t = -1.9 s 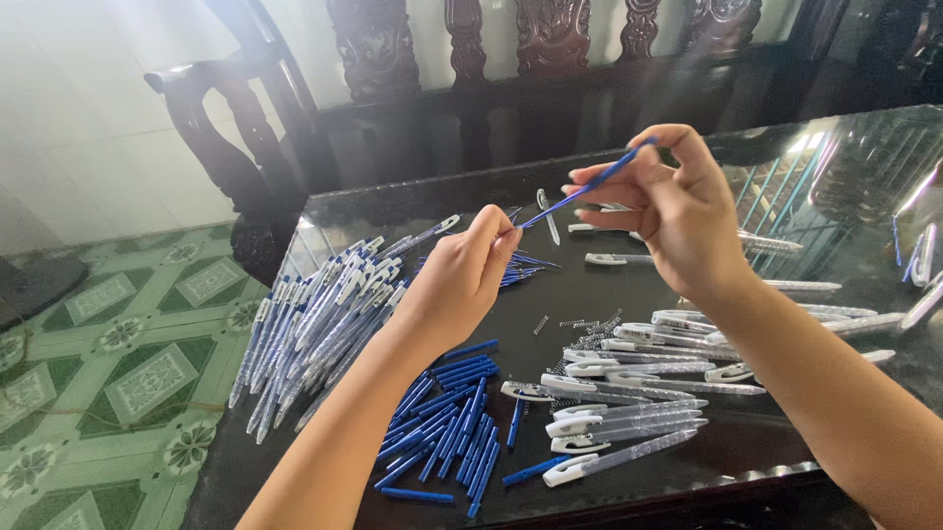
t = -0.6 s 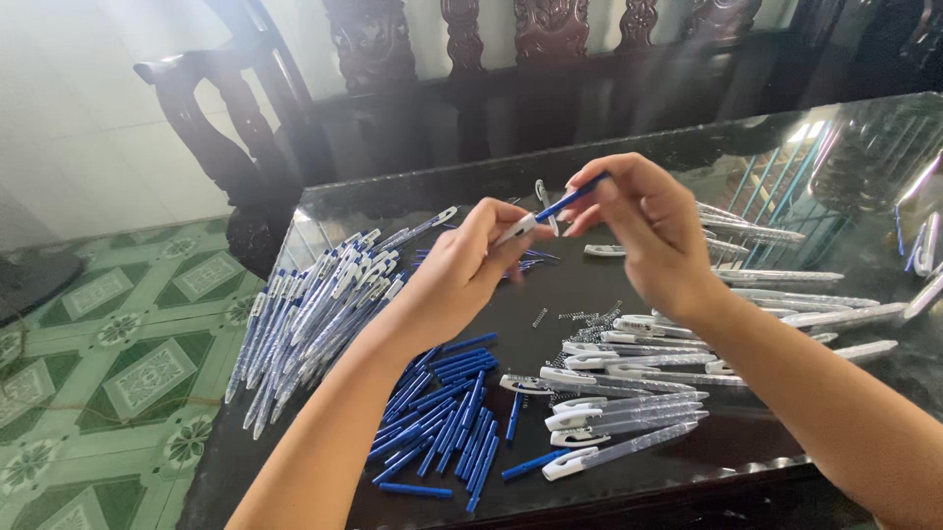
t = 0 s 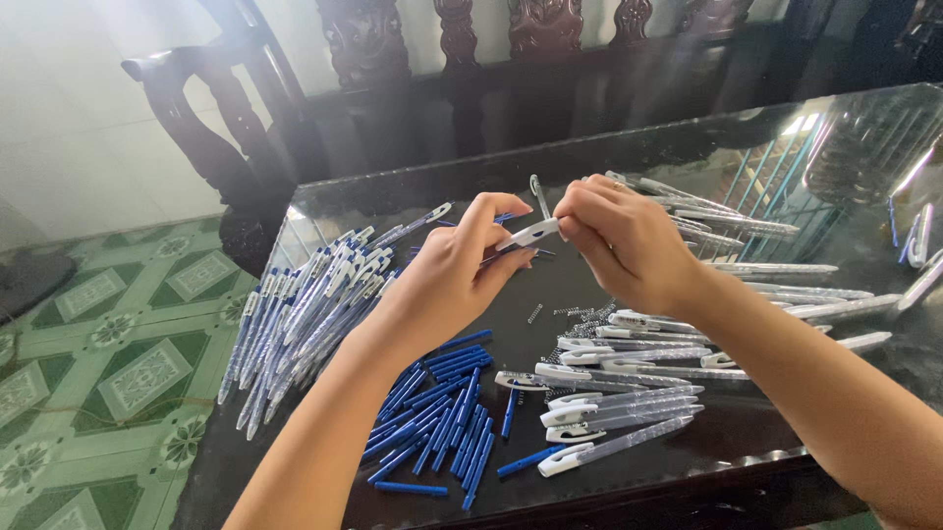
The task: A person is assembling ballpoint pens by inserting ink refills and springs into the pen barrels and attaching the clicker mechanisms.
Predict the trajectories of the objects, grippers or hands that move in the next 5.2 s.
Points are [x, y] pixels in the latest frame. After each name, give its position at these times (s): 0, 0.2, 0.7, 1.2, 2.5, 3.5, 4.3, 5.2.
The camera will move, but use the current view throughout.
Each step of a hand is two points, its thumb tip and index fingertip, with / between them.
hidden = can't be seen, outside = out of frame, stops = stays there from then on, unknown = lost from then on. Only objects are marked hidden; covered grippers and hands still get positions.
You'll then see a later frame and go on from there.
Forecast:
clear pen barrel with white clip: [617, 247] [617, 247] [617, 247] [617, 247] [447, 200] [509, 267] [494, 243] [498, 257]
small metal spring: [535, 314] [535, 314] [535, 314] [535, 314] hidden [527, 255] hidden hidden
left hand: [528, 257]/[524, 218] [529, 258]/[526, 222] [528, 257]/[513, 240] [328, 260]/[314, 257] [465, 196]/[471, 202] [524, 279]/[522, 302] [507, 246]/[511, 279] [512, 264]/[512, 292]
right hand: [569, 219]/[572, 237] [566, 213]/[589, 260] [562, 207]/[607, 271] [634, 255]/[633, 238] [525, 322]/[531, 315] [523, 248]/[518, 246] [534, 261]/[524, 254] [602, 263]/[605, 261]

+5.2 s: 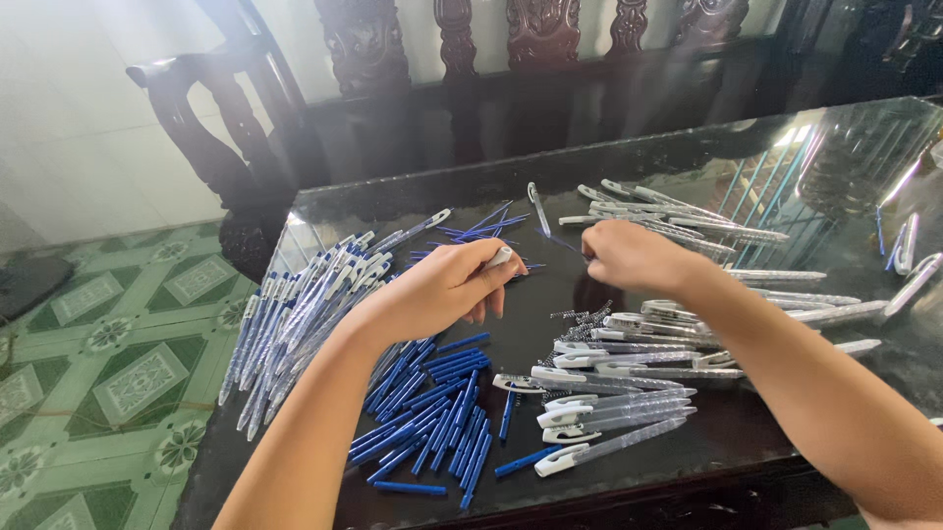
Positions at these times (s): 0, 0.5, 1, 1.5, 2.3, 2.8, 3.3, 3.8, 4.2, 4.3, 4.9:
clear pen barrel with white clip: [497, 258] [505, 263] [507, 266] [451, 209] hidden hidden hidden hidden hidden [489, 261] [494, 238]
thin blue ink refill: [564, 244] [572, 190] [566, 218] [475, 152] [498, 177] [523, 223] [521, 224] [521, 227] hidden hidden hidden
blue plastic clicker tube: hidden hidden hidden hidden [535, 234] [575, 184] [577, 183] [568, 201] [535, 226] [526, 240] [530, 230]
left hand: [510, 266]/[510, 293] [518, 273]/[518, 293] [525, 276]/[518, 296] [464, 192]/[484, 227] [483, 214]/[495, 229] [506, 237]/[493, 281] [505, 238]/[495, 280] [507, 241]/[498, 277] [508, 251]/[500, 284] [514, 261]/[508, 266] [493, 252]/[484, 248]
right hand: [596, 267]/[599, 265] [541, 233]/[532, 228] [524, 258]/[518, 248] [500, 302]/[492, 269] [543, 247]/[523, 241] [563, 201]/[551, 192] [561, 198]/[554, 191] [605, 162]/[539, 204] [558, 221]/[551, 203] [548, 243]/[546, 220] [550, 223]/[541, 225]

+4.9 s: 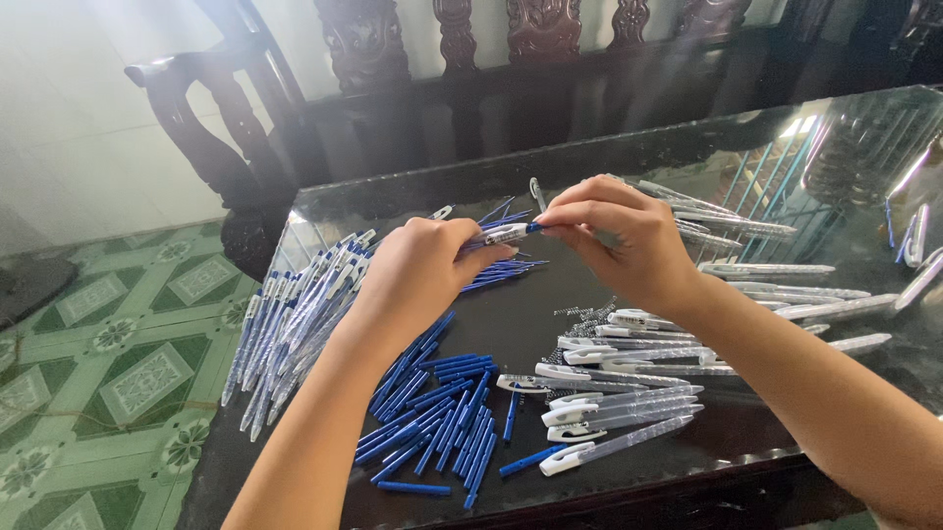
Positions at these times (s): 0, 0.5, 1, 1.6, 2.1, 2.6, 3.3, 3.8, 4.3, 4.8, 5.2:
clear pen barrel with white clip: [495, 236] [509, 240] [516, 245] [520, 244] [514, 242] hidden hidden hidden hidden hidden hidden
clear pen barrel with white clip: [604, 215] [604, 215] [604, 215] [604, 215] [604, 215] [604, 215] [609, 210] [488, 229] [435, 257] [470, 321] [475, 320]
left hand: [493, 251]/[485, 246] [509, 260]/[499, 242] [495, 259]/[501, 243] [498, 240]/[492, 248] [489, 251]/[488, 249] [334, 260]/[319, 260] [366, 236]/[339, 236] [484, 219]/[474, 254] [469, 198]/[463, 243] [520, 293]/[494, 311] [524, 295]/[506, 304]
right hand: [551, 221]/[541, 223] [553, 232]/[553, 234] [551, 230]/[573, 274] [550, 220]/[577, 280] [542, 211]/[581, 271] [649, 225]/[647, 207] [630, 214]/[633, 207] [533, 267]/[527, 255] [549, 314]/[557, 301] [541, 247]/[523, 259] [523, 259]/[521, 236]

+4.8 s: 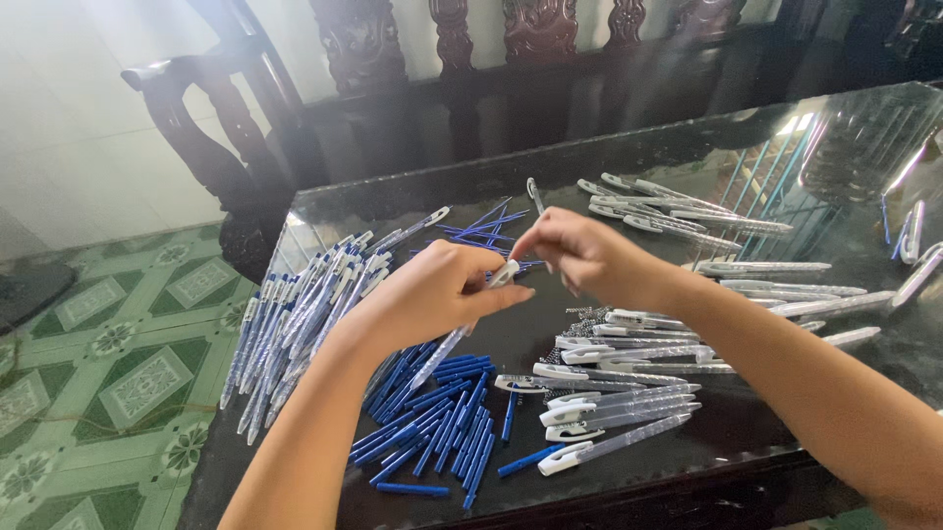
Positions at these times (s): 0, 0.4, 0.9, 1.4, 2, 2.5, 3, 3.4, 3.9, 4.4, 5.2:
clear pen barrel with white clip: [466, 322] [470, 321] [473, 319] [457, 231] [439, 251] [476, 244] [503, 253] [502, 251] [420, 189] [413, 208] [460, 244]
thin blue ink refill: hidden hidden hidden hidden hidden [518, 260] [582, 177] [558, 209] [443, 146] [456, 168] [507, 224]
blue plastic clicker tube: hidden hidden hidden hidden hidden hidden hidden hidden hidden [469, 335] [557, 196]
left hand: [517, 293]/[491, 311] [521, 296]/[502, 305] [530, 296]/[511, 304] [470, 242]/[458, 261] [439, 267]/[436, 262] [502, 264]/[471, 266] [532, 262]/[519, 277] [531, 249]/[526, 278] [429, 169]/[463, 172] [444, 187]/[464, 196] [490, 232]/[504, 247]
right hand: [538, 247]/[519, 259] [519, 259]/[517, 236] [524, 264]/[542, 216] [528, 259]/[506, 212] [532, 266]/[518, 252] [536, 263]/[543, 255] [581, 168]/[568, 181] [531, 226]/[521, 221] [486, 343]/[489, 332] [487, 339]/[484, 336] [547, 208]/[540, 200]

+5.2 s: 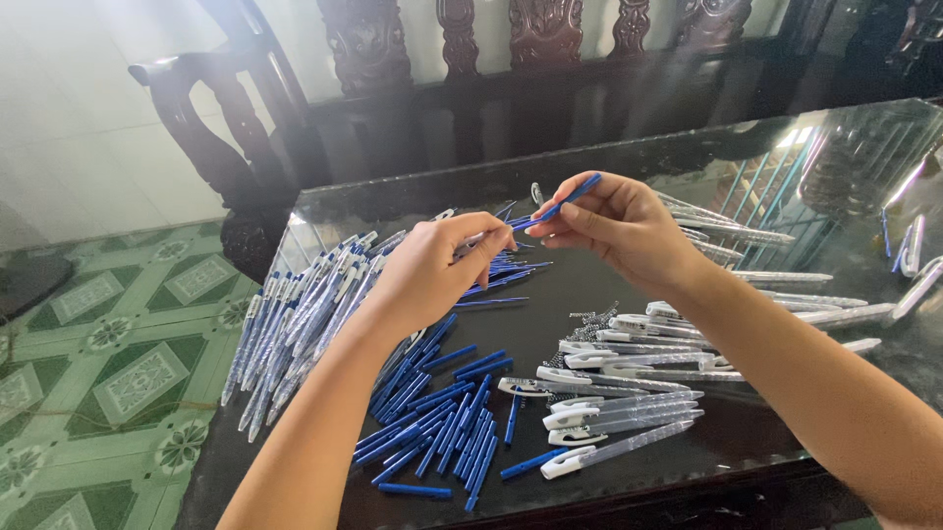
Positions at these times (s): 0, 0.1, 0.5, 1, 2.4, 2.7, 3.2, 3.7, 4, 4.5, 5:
clear pen barrel with white clip: [471, 244] [471, 245] [490, 252] [480, 241] [520, 261] [523, 241] [510, 233] [522, 238] [523, 244] [524, 243] hidden
blue plastic clicker tube: [569, 199] [565, 205] [569, 219] [553, 199] hidden hidden [552, 219] hidden hidden hidden hidden
left hand: [502, 232]/[515, 248] [502, 232]/[513, 248] [521, 240]/[527, 257] [507, 229]/[520, 240] [522, 262]/[540, 227] [518, 258]/[511, 249] [509, 257]/[495, 257] [512, 262]/[524, 249] [515, 265]/[526, 246] [518, 269]/[529, 248] [316, 275]/[321, 270]
right hand: [559, 210]/[551, 202] [553, 218]/[548, 210] [546, 230]/[525, 217] [575, 194]/[556, 189] [543, 228]/[569, 285] [557, 212]/[589, 269] [568, 217]/[551, 195] [574, 217]/[575, 225] [575, 206]/[591, 253] [574, 194]/[599, 254] [644, 228]/[651, 216]

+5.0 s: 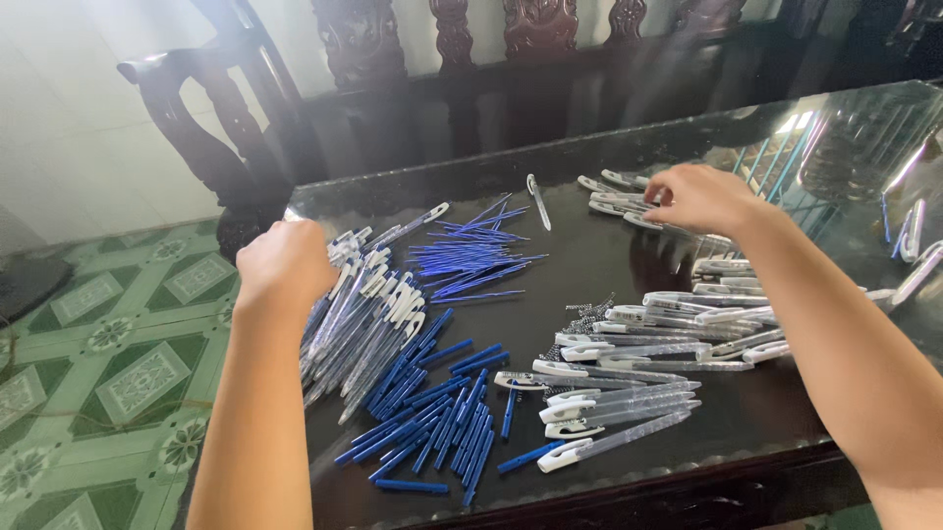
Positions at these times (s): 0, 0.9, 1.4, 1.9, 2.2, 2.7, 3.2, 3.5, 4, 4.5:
clear pen barrel with white clip: [672, 227] [675, 240] [537, 250] [487, 225] [499, 234] [500, 243] [508, 256] [509, 249] [512, 248] [481, 214]
left hand: [310, 272]/[315, 267] [345, 261]/[323, 257] [543, 262]/[526, 261] [489, 251]/[486, 270] [496, 261]/[493, 279] [495, 270]/[494, 284] [496, 277]/[493, 290] [498, 272]/[495, 288] [512, 272]/[513, 295] [488, 230]/[491, 265]
right hand: [639, 218]/[646, 206] [641, 234]/[656, 227] [549, 211]/[541, 204] [559, 309]/[573, 301] [564, 287]/[572, 289] [558, 301]/[565, 298] [551, 239]/[539, 232] [554, 202]/[550, 199] [540, 218]/[534, 205] [511, 300]/[507, 294]

